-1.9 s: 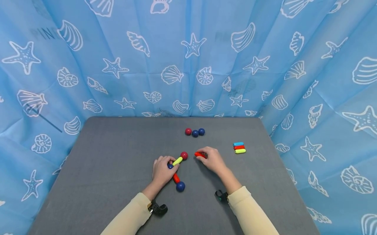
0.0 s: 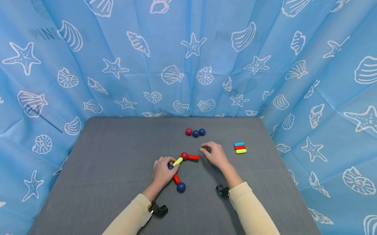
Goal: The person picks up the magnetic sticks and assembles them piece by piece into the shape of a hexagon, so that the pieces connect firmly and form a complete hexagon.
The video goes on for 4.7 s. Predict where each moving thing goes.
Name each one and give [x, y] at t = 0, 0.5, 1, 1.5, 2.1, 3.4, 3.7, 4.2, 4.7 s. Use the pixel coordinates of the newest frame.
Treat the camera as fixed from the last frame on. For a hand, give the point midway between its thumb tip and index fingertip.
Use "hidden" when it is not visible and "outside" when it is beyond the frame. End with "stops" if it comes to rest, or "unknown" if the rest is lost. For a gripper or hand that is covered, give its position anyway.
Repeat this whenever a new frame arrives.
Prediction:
blue magnetic ball: [202, 132] [202, 132] [202, 132] [202, 132] [202, 132] [205, 148] [204, 156] [204, 160] [202, 159]
right hand: [204, 148] [208, 143] [209, 135] [207, 131] [205, 132] [207, 147] [207, 156] [207, 160] [204, 159]

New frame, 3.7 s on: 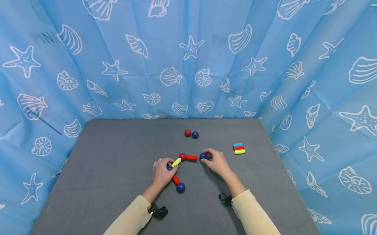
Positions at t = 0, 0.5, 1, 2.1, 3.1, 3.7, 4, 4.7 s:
magnetic stick and ball assembly: [176, 162] [176, 162] [176, 162] [176, 164] [175, 168] [176, 169] [175, 171] [174, 173]
red magnetic stick: [191, 157] [191, 157] [191, 157] [189, 159] [186, 159] [186, 160] [185, 161] [183, 160]
blue magnetic ball: [203, 157] [202, 161] [201, 160] [198, 161] [196, 159] [196, 160] [195, 160] [192, 157]
right hand: [206, 156] [206, 161] [203, 160] [200, 162] [198, 158] [216, 153] [231, 151] [245, 152]

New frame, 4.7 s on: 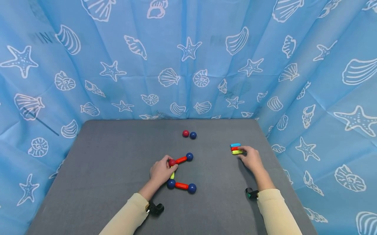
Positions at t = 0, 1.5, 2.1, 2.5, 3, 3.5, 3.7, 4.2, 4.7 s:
yellow magnetic stick: [237, 152] [229, 152] [218, 152] [211, 153] [205, 154] [200, 157] stops
right hand: [243, 152] [232, 152] [221, 153] [214, 154] [208, 155] [203, 158] stops

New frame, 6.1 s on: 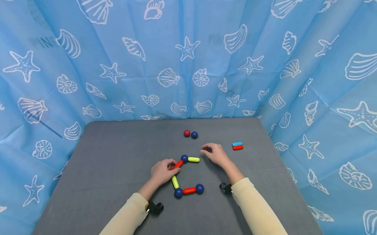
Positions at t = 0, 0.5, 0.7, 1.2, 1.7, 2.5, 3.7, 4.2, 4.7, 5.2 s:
blue magnetic ball: [194, 135] [194, 135] [194, 135] [194, 135] [195, 137] [197, 143] [202, 158] [201, 159] stops
right hand: [204, 150] [206, 144] [204, 139] [200, 135] [197, 136] [200, 143] [205, 158] [204, 160] stops

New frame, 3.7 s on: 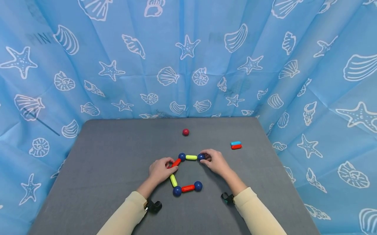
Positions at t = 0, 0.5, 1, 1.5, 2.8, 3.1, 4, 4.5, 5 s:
magnetic stick and ball assembly: [173, 180] [173, 181] [173, 181] [174, 183] [172, 185] stops
red magnetic stick: [176, 163] [176, 163] [176, 163] [175, 164] [169, 170] [168, 170] [166, 173] stops
blue magnetic ball: [182, 157] [182, 157] [181, 156] [179, 158] [172, 159] [171, 159] [168, 160] stops
yellow magnetic stick: [191, 157] [190, 157] [190, 157] [189, 158] [182, 157] [180, 157] stops
blue magnetic ball: [201, 157] [200, 158] [199, 157] [198, 159] [191, 156] [189, 156] [187, 156] stops
red magnetic stick: [236, 147] [236, 147] [236, 147] [236, 147] [236, 147] [236, 147] [237, 147] [237, 150] [231, 153]
left hand: [180, 166] [179, 166] [179, 166] [179, 166] [179, 158] stops
right hand: [204, 157] [203, 159] [203, 157] [201, 159] [212, 152] [229, 149] [242, 149] [242, 151] [233, 153]

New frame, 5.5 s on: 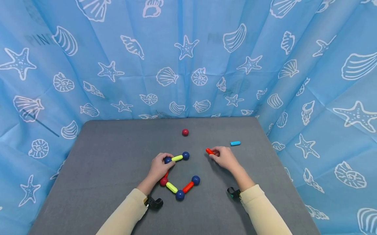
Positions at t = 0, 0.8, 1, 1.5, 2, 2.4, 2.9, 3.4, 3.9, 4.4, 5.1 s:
red magnetic stick: [211, 152] [194, 157] stops
red magnetic ball: [186, 133] [186, 133] [186, 133] [186, 133] [186, 133] [186, 133] [186, 133] [189, 135] [200, 145] [205, 156] [205, 159]
left hand: [178, 160] [177, 159] [177, 159] [177, 159] [177, 159] [178, 160] [178, 159] [178, 159] [178, 158] [178, 159] [191, 155]
right hand: [213, 154] [197, 159] [196, 160] [195, 159] [198, 153] [198, 138] [191, 132] [190, 136] [201, 146] [206, 156] [206, 159]

